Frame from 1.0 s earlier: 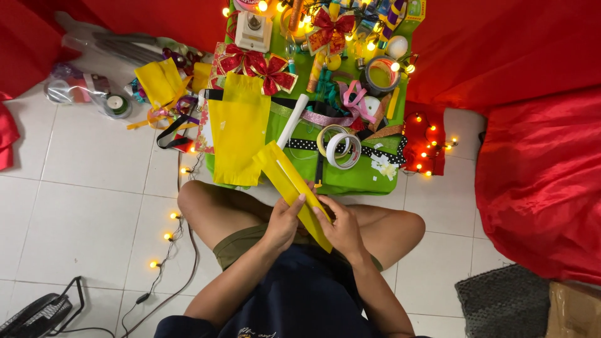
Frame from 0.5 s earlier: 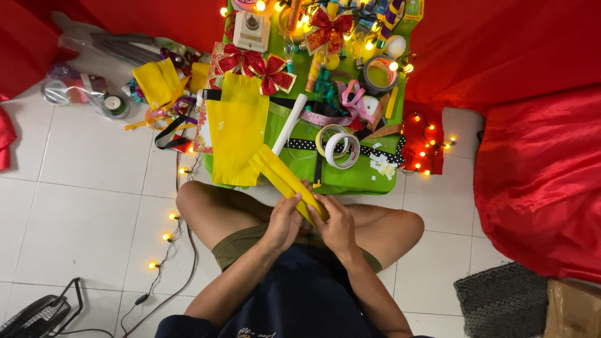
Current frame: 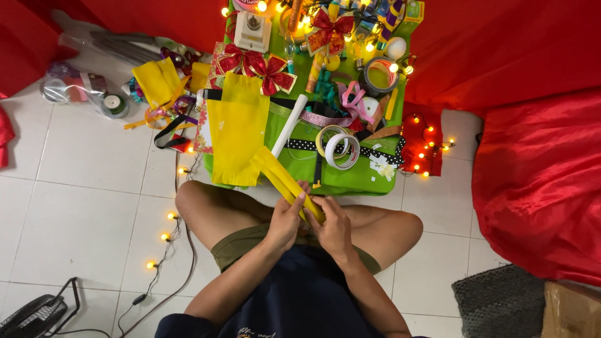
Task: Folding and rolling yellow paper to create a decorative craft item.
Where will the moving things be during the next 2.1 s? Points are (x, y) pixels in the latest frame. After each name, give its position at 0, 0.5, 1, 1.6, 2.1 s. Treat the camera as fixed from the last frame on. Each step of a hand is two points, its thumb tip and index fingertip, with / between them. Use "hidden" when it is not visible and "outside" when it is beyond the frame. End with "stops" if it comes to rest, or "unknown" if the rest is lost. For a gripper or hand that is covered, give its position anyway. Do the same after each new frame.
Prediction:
left hand: (302, 196)/(300, 183) (302, 196)/(304, 180) (303, 195)/(299, 178) (304, 196)/(305, 179) (301, 197)/(307, 173)
right hand: (304, 209)/(311, 199) (313, 213)/(311, 203) (302, 215)/(306, 203) (300, 224)/(305, 208) (308, 230)/(305, 216)

